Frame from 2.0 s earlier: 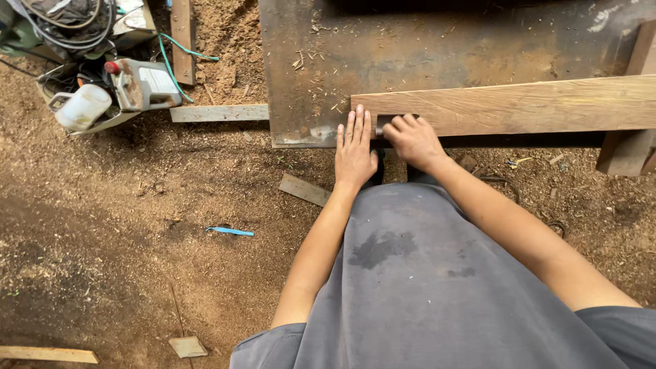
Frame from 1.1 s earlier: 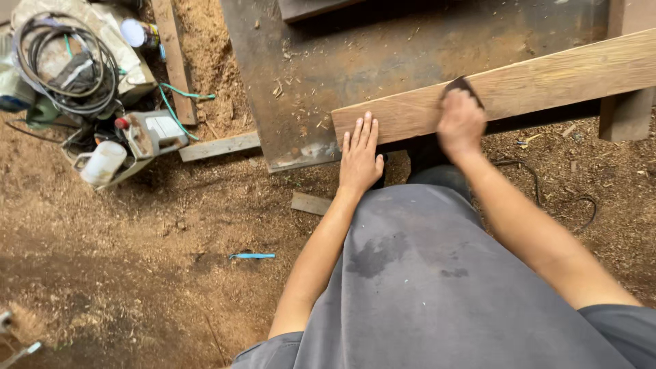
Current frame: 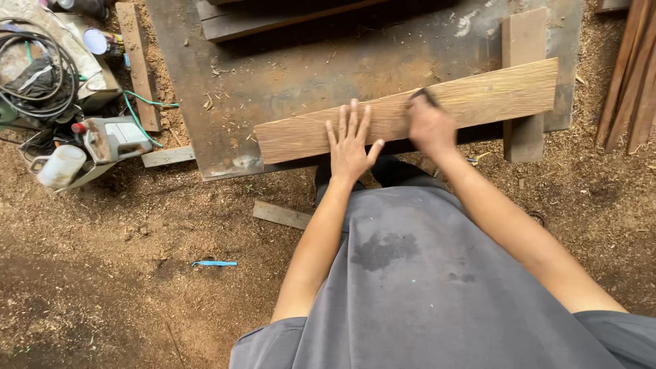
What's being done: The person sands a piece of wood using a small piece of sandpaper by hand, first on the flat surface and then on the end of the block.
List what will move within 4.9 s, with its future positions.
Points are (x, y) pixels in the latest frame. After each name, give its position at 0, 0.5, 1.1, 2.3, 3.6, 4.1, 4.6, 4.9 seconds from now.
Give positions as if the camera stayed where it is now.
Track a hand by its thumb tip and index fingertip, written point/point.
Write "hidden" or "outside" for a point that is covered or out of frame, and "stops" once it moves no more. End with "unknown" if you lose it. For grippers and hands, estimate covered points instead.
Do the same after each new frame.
tapered light wooden plank: (410, 114) (411, 114) (404, 113) (396, 118) (400, 122) (393, 116) stops
small dark sandpaper piece: (423, 103) (485, 86) (424, 110) (452, 112) (443, 128) (477, 117) (509, 87) (501, 92)
left hand: (382, 142)/(367, 106) (390, 133)/(386, 105) (396, 132)/(392, 100) (404, 141)/(409, 110) (398, 153)/(409, 113) (416, 152)/(426, 104) (420, 148)/(429, 102) (421, 150)/(431, 103)
right hand: (416, 109)/(414, 105) (462, 84)/(460, 88) (412, 116)/(413, 115) (442, 124)/(442, 119) (436, 140)/(438, 127) (469, 128)/(469, 117) (499, 101)/(499, 90) (496, 108)/(491, 98)

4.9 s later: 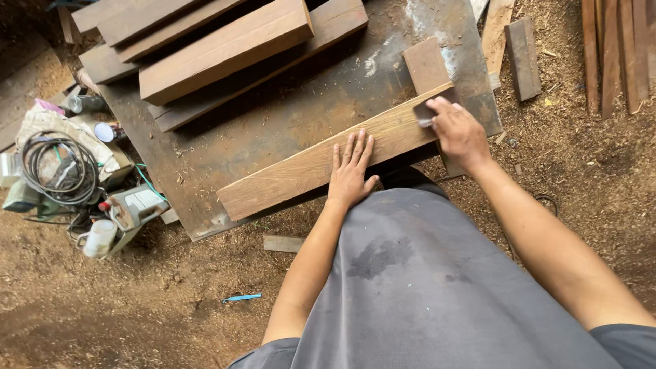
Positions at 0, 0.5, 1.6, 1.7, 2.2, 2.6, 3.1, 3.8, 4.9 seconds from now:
tapered light wooden plank: (340, 154) (339, 156) (340, 154) (339, 150) (329, 146) (333, 150) (337, 157) (331, 157) (334, 126)
small dark sandpaper piece: (433, 110) (424, 128) (432, 108) (424, 109) (406, 91) (413, 96) (440, 102) (437, 104) (405, 112)
left hand: (378, 179)/(370, 137) (379, 179)/(371, 136) (372, 166)/(377, 117) (375, 170)/(374, 113) (370, 151)/(355, 106) (361, 149)/(369, 122) (367, 156)/(369, 123) (373, 161)/(365, 120) (365, 144)/(339, 90)
right hand: (432, 125)/(426, 117) (423, 134)/(422, 135) (432, 120)/(428, 109) (429, 122)/(425, 109) (399, 107)/(393, 92) (405, 113)/(398, 98) (425, 122)/(413, 101) (422, 120)/(416, 99) (399, 132)/(389, 112)

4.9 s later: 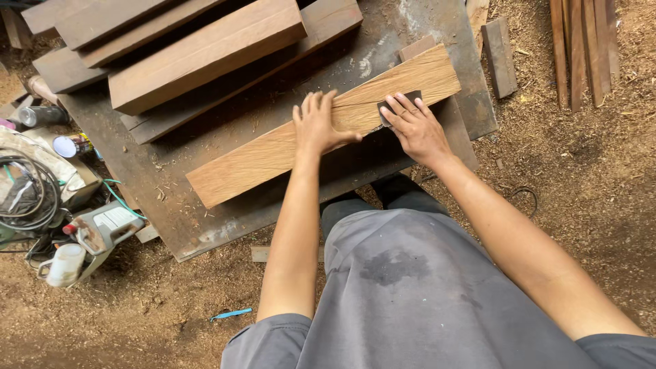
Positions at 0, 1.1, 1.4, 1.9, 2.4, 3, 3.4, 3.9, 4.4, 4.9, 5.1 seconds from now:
tapered light wooden plank: (328, 125) (329, 153) (329, 153) (329, 152) (321, 136) (317, 133) (326, 150) (323, 157) (325, 161) (284, 186) (281, 191)
small dark sandpaper piece: (400, 108) (384, 125) (400, 114) (389, 128) (402, 99) (378, 110) (406, 114) (422, 103) (439, 99) (403, 131) (394, 138)
left hand: (360, 142)/(332, 89) (355, 168)/(353, 116) (359, 171)/(354, 116) (358, 174)/(350, 110) (350, 138)/(341, 108) (333, 131)/(335, 109) (343, 150)/(344, 124) (346, 155)/(342, 129) (399, 130)/(407, 90) (353, 162)/(357, 132) (343, 177)/(346, 139)
right hand: (394, 128)/(384, 108) (378, 141)/(374, 132) (392, 135)/(383, 124) (389, 141)/(381, 135) (402, 124)/(393, 110) (380, 130)/(370, 115) (404, 135)/(395, 121) (415, 123)/(406, 109) (428, 116)/(425, 104) (406, 150)/(402, 135) (395, 157)/(391, 116)

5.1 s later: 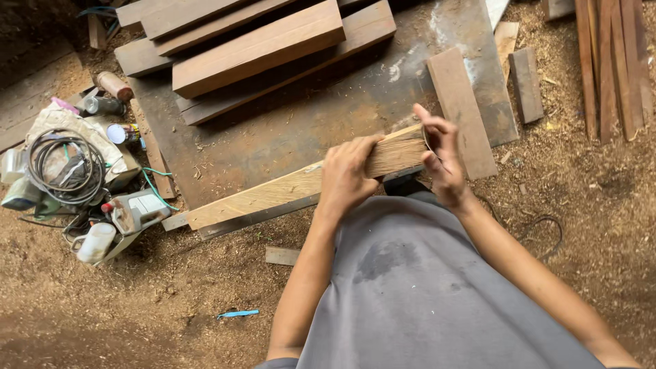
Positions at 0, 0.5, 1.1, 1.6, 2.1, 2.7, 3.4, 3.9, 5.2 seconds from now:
tapered light wooden plank: (313, 180) (289, 190) (292, 184) (290, 188) (300, 192) (295, 200) (291, 198) (293, 195) (285, 196)
small dark sandpaper piece: (426, 138) (370, 157) (374, 146) (366, 154) (409, 141) (359, 157) (356, 166) (358, 188) (359, 155)
left hand: (372, 174)/(379, 137) (369, 173)/(350, 142) (368, 176)/(347, 144) (366, 176)/(347, 147) (373, 192)/(348, 158) (374, 197)/(353, 167) (372, 190)/(346, 162) (370, 188)/(345, 159) (352, 195)/(315, 161)
right hand: (426, 155)/(425, 118) (382, 178)/(357, 128) (387, 170)/(359, 125) (385, 183)/(355, 132) (442, 143)/(392, 116) (378, 142)/(346, 137) (383, 164)/(343, 154) (361, 243)/(328, 207) (357, 202)/(353, 176)

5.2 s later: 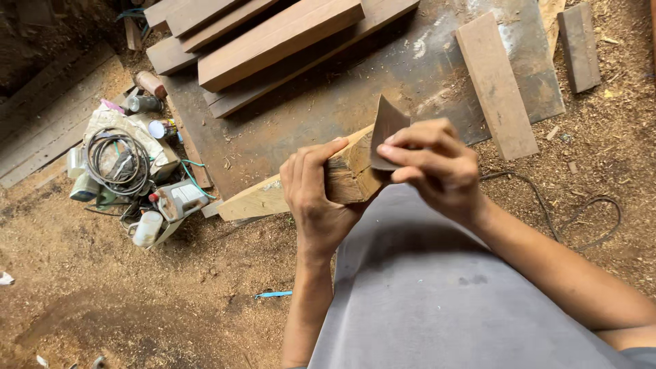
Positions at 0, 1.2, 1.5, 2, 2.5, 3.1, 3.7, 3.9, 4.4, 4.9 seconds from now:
tapered light wooden plank: (313, 182) (308, 188) (307, 190) (304, 197) (301, 199) (297, 195) stops
small dark sandpaper piece: (388, 133) (390, 135) (391, 143) (395, 156) (394, 187) (387, 175) (370, 173) (379, 178) (407, 152) (405, 151)
left hand: (383, 177)/(341, 143) (381, 186)/(339, 154) (384, 188)/(341, 153) (382, 192)/(345, 157) (385, 189)/(349, 155) (366, 184)/(331, 152) (368, 177)/(331, 147) (375, 183)/(337, 149) (369, 199)/(317, 161) (376, 192)/(326, 154)
right hand: (388, 184)/(383, 157) (387, 179)/(384, 158) (391, 189)/(389, 170) (406, 208)/(392, 166) (393, 233)/(371, 147) (376, 220)/(364, 140) (367, 214)/(349, 150) (368, 217)/(360, 148) (415, 199)/(407, 113) (417, 182)/(389, 111)

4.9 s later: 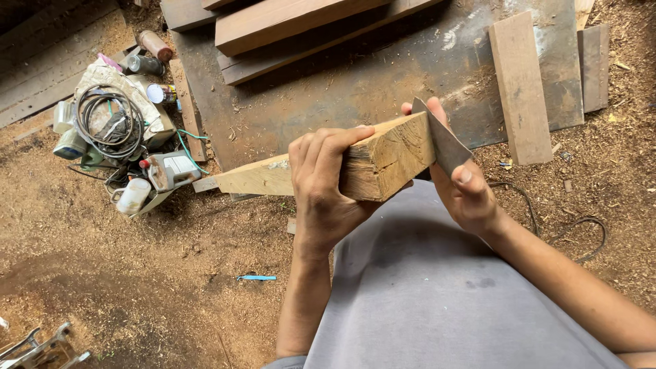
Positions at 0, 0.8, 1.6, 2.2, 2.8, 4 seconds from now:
small dark sandpaper piece: (444, 140) (417, 150) (413, 170) (384, 173) (401, 140) (424, 136)
left hand: (407, 178)/(365, 130) (408, 173)/(388, 132) (416, 176)/(390, 143) (408, 175)/(377, 137) (411, 177)/(378, 139) (420, 176)/(398, 138)
right hand: (457, 172)/(429, 98) (418, 195)/(417, 116) (442, 202)/(395, 167) (402, 215)/(367, 189) (425, 186)/(399, 153) (443, 174)/(430, 129)

